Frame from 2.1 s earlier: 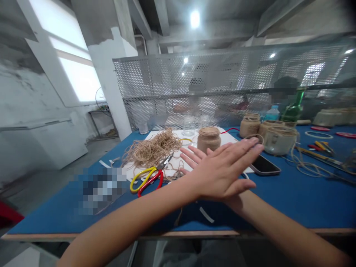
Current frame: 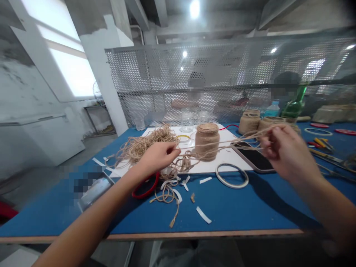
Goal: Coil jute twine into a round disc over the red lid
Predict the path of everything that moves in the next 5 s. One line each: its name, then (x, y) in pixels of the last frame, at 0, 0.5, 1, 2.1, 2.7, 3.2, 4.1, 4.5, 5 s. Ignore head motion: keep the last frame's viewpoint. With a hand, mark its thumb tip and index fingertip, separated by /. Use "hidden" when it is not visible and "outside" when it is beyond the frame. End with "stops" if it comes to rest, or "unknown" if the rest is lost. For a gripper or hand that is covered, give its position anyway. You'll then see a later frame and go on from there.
jute twine strand: (206, 151) (238, 157) (216, 163) (200, 141) (202, 140) (182, 158) (185, 163) (186, 163) (182, 158)
left hand: (180, 151)/(173, 157) (138, 132)/(127, 138) (141, 128)/(144, 123) (167, 149)/(168, 157) (169, 152)/(164, 161) (183, 158)/(183, 152) (186, 163)/(186, 161) (186, 167)/(187, 163) (182, 157)/(182, 159)

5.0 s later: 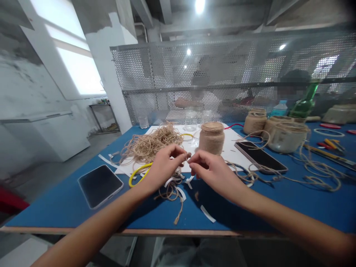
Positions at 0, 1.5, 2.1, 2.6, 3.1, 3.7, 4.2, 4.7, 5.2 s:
jute twine strand: (188, 156) (189, 159) (194, 165) (189, 159) (191, 162) (188, 161) (191, 159) (191, 163) (188, 156)
left hand: (188, 156)/(187, 158) (189, 161)/(192, 156) (194, 164)/(196, 167) (187, 158)/(189, 157) (192, 160)/(193, 160) (187, 160)/(187, 161) (189, 157)/(190, 159) (188, 164)/(188, 165) (186, 155)/(187, 158)
right hand: (194, 164)/(191, 168) (194, 166)/(193, 169) (195, 159)/(196, 166) (196, 166)/(195, 169) (194, 161)/(196, 170) (193, 167)/(193, 169) (196, 159)/(197, 169) (197, 161)/(199, 166) (194, 167)/(193, 175)

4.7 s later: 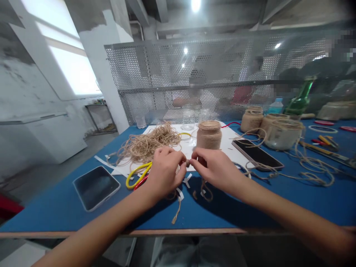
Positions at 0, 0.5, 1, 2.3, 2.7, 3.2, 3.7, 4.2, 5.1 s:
jute twine strand: (188, 162) (185, 155) (186, 162) (186, 162) (185, 160) (191, 173) (188, 165) (174, 149) (182, 160)
left hand: (185, 164)/(185, 165) (182, 154)/(183, 157) (184, 162)/(183, 165) (186, 162)/(188, 158) (182, 156)/(187, 158) (189, 166)/(193, 172) (186, 167)/(188, 165) (168, 142)/(170, 142) (181, 155)/(179, 157)
right hand: (194, 160)/(196, 165) (190, 166)/(190, 174) (191, 167)/(191, 170) (192, 166)/(193, 173) (190, 165)/(191, 176) (192, 170)/(195, 177) (192, 166)/(189, 171) (193, 175)/(186, 178) (187, 179)/(187, 185)

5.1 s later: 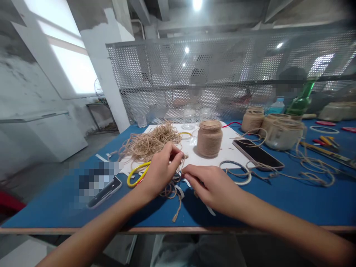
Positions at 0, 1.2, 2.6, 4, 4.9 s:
jute twine strand: (183, 159) (187, 159) (189, 167) (188, 160) (194, 167)
left hand: (182, 154)/(180, 156) (186, 156)/(191, 156) (190, 161)/(192, 162) (187, 157)/(190, 156) (195, 169)/(198, 168)
right hand: (188, 178)/(188, 184) (196, 171)/(187, 167) (197, 168)/(192, 179) (194, 174)/(195, 185) (197, 164)/(198, 173)

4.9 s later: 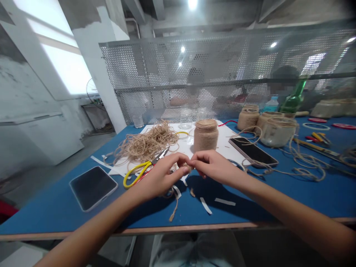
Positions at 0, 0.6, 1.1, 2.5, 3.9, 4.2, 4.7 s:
jute twine strand: (189, 166) (184, 159) (188, 170) (172, 144) (181, 156) (186, 170) (182, 162)
left hand: (189, 168)/(192, 167) (182, 159)/(187, 153) (188, 166)/(191, 168) (168, 143)/(167, 142) (179, 154)/(185, 153) (185, 163)/(190, 168) (182, 164)/(187, 157)
right hand: (192, 163)/(192, 171) (193, 183)/(198, 193) (191, 168)/(192, 176) (191, 165)/(185, 167) (187, 173)/(185, 180) (188, 169)/(191, 178) (189, 171)/(187, 173)

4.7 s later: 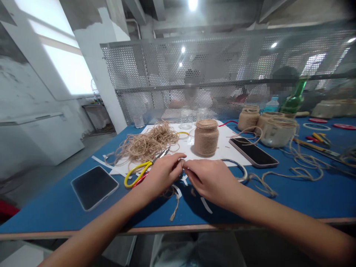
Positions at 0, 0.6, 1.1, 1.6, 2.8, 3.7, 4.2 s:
jute twine strand: (183, 162) (185, 163) (189, 176) (184, 159) (187, 168) (183, 164) (185, 161)
left hand: (183, 164)/(188, 157) (183, 158)/(187, 159) (191, 178)/(192, 170) (184, 159)/(187, 156) (186, 162)/(192, 164) (185, 167)/(188, 160) (187, 159)/(189, 158)
right hand: (189, 172)/(187, 173) (190, 168)/(190, 178) (193, 168)/(196, 175) (195, 172)/(185, 159) (190, 169)/(193, 177) (191, 167)/(188, 171) (199, 175)/(188, 165)

